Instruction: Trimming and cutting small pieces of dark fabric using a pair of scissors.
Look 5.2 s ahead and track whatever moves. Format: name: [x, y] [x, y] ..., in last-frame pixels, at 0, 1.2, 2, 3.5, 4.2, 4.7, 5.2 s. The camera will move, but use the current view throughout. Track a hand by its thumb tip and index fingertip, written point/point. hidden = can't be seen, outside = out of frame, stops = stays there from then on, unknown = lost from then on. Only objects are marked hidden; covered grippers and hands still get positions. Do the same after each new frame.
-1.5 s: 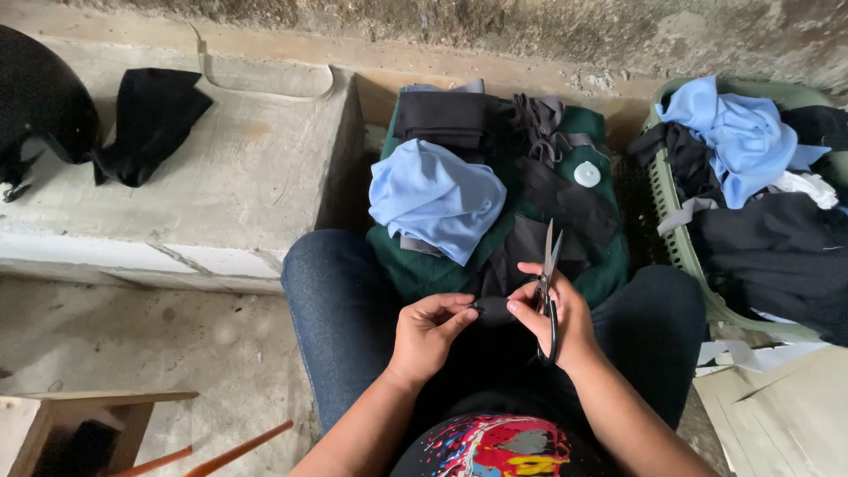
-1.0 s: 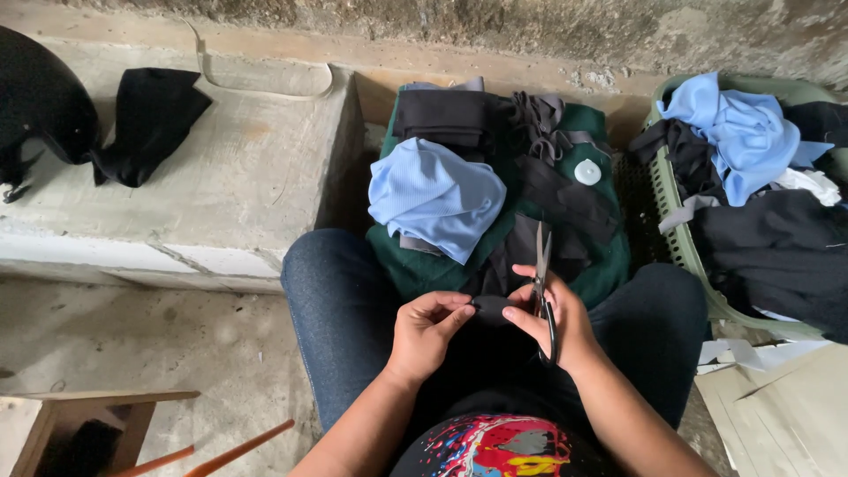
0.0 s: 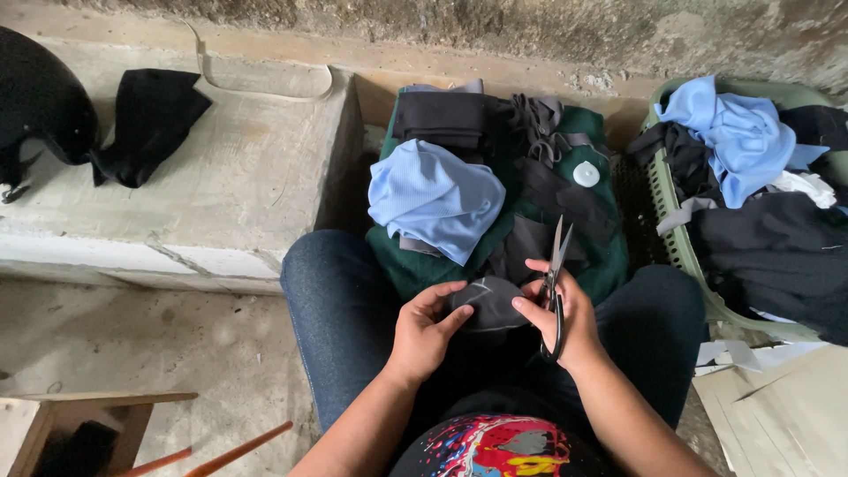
black-handled scissors: [553, 284] [546, 283] [538, 290] [558, 287] [549, 314] [534, 334] [549, 291]
small dark fabric piece: [489, 307] [485, 325] [480, 322] [477, 310] [466, 307] [475, 325] [486, 307]
left hand: [473, 309]/[467, 284] [479, 319]/[470, 312] [489, 322]/[481, 319] [481, 312]/[473, 311] [469, 300]/[459, 298] [480, 328]/[471, 324] [447, 311]/[482, 287]
right hand: [516, 301]/[532, 262] [510, 301]/[525, 261] [505, 318]/[515, 274] [527, 300]/[531, 270] [513, 330]/[529, 284] [498, 338]/[503, 299] [511, 314]/[524, 273]

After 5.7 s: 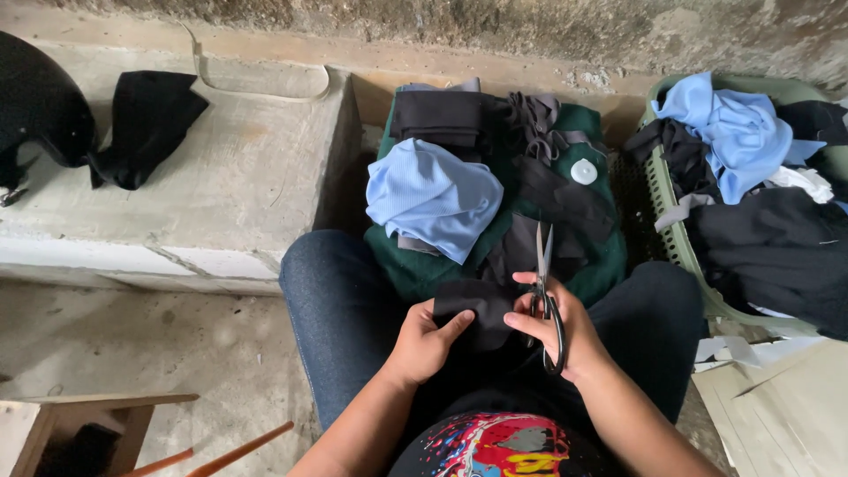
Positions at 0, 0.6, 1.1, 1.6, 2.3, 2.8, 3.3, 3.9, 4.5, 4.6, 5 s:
black-handled scissors: [542, 289] [551, 300] [550, 334] [550, 359] [546, 360] stops
small dark fabric piece: [477, 313] [475, 314] [464, 313] [459, 308] stops
left hand: [476, 309]/[479, 311] [468, 310]/[471, 304] [457, 305]/[456, 299] [449, 303]/[448, 293] [447, 303]/[446, 291] [448, 301]/[449, 290] [447, 300]/[447, 289] [448, 300]/[445, 290] stops
right hand: [503, 320]/[517, 273] [518, 335]/[524, 288] [531, 350]/[520, 325] [524, 395]/[513, 340] [521, 391]/[510, 340] [519, 386]/[511, 340] [524, 397]/[510, 334] [517, 386]/[508, 336] stops

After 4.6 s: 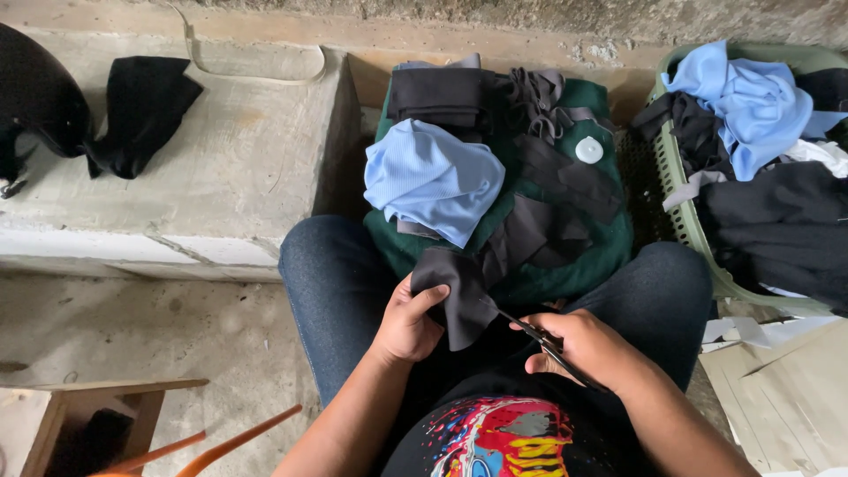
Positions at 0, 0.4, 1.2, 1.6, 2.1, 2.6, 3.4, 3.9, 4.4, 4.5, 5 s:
right hand: [520, 372]/[517, 325] [518, 370]/[514, 321] [518, 373]/[513, 325] [519, 377]/[514, 330] [517, 374]/[514, 328] [518, 377]/[516, 336] [527, 390]/[522, 341] [528, 382]/[510, 340] [514, 375]/[504, 334] stops

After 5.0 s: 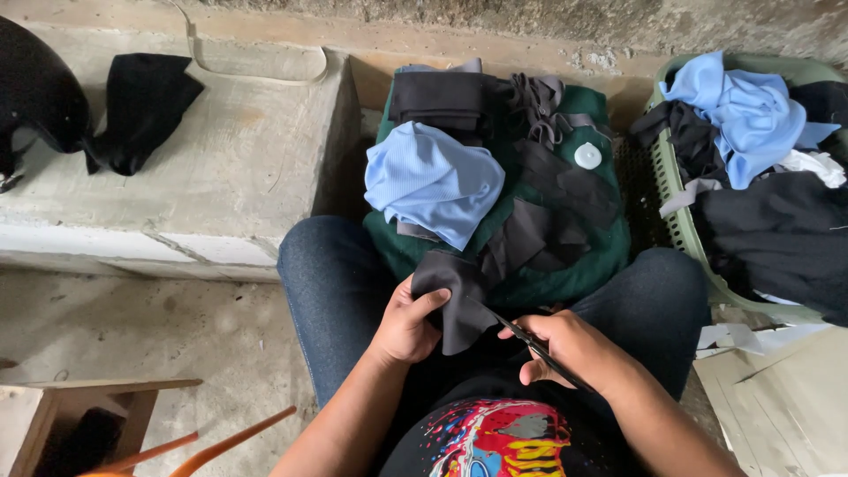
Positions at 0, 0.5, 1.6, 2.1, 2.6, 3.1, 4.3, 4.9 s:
black-handled scissors: [535, 347] [534, 347] [535, 348] [539, 349] [565, 291] [534, 277] stops
small dark fabric piece: [457, 297] [456, 297] [457, 298] [456, 299] [463, 314] [466, 319] [471, 300] [472, 294]
left hand: [447, 293]/[448, 282] [446, 293]/[447, 282] [447, 293]/[448, 281] [446, 293]/[451, 280] [461, 309]/[462, 292] [466, 317]/[472, 300] [469, 277]/[470, 292] [462, 274]/[468, 280]
right hand: [514, 378]/[502, 336] [516, 378]/[502, 337] [517, 379]/[502, 338] [534, 386]/[501, 339] [532, 313]/[531, 277] [499, 310]/[503, 269] [508, 303]/[506, 259] [507, 301]/[506, 256]

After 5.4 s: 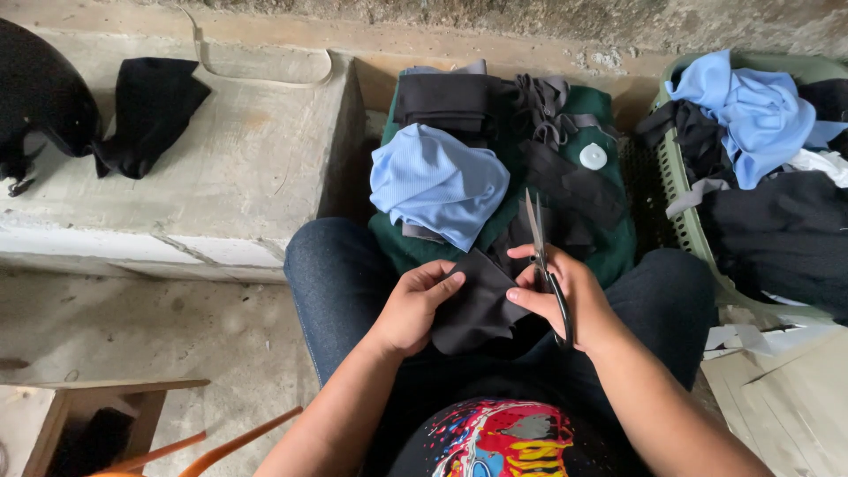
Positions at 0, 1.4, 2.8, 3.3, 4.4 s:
black-handled scissors: [543, 266] [564, 271] [565, 266] [552, 273] [548, 277]
small dark fabric piece: [477, 302] [491, 290] [493, 302] stops
left hand: [463, 275]/[473, 276] [483, 306]/[492, 293] [469, 315]/[451, 254] [469, 310]/[470, 298] [478, 319]/[486, 309]
right hand: [509, 295]/[513, 254] [519, 280]/[529, 258] [519, 282]/[532, 248] [514, 287]/[521, 257] [504, 294]/[517, 264]

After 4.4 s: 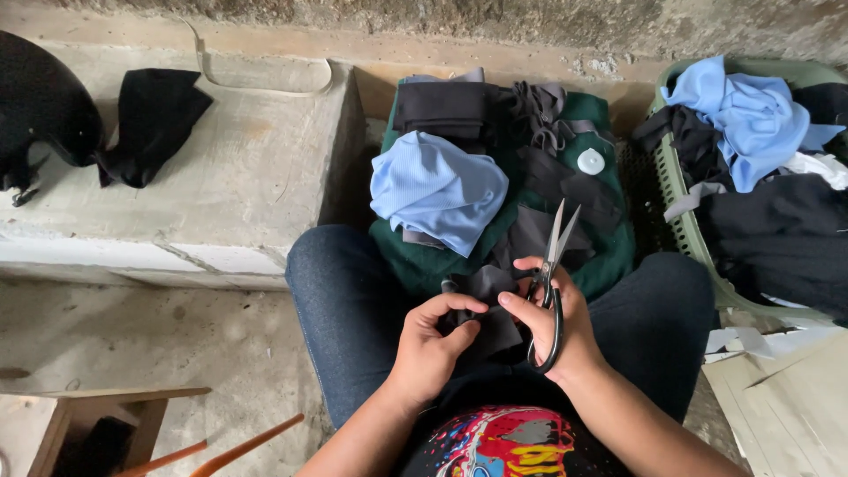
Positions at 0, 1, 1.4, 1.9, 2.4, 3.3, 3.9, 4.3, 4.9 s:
black-handled scissors: [546, 280] [537, 275] [539, 324] [510, 342] stops
small dark fabric piece: [485, 306] [473, 301] [444, 275] [439, 268] [439, 268] [438, 276] stops
left hand: [477, 322]/[485, 312] [484, 324]/[476, 312] [449, 294]/[444, 280] stops
right hand: [503, 297]/[515, 267] [499, 297]/[503, 265] [517, 340]/[509, 313] [492, 368]/[484, 340] [486, 368]/[486, 334] [489, 367]/[495, 332] stops

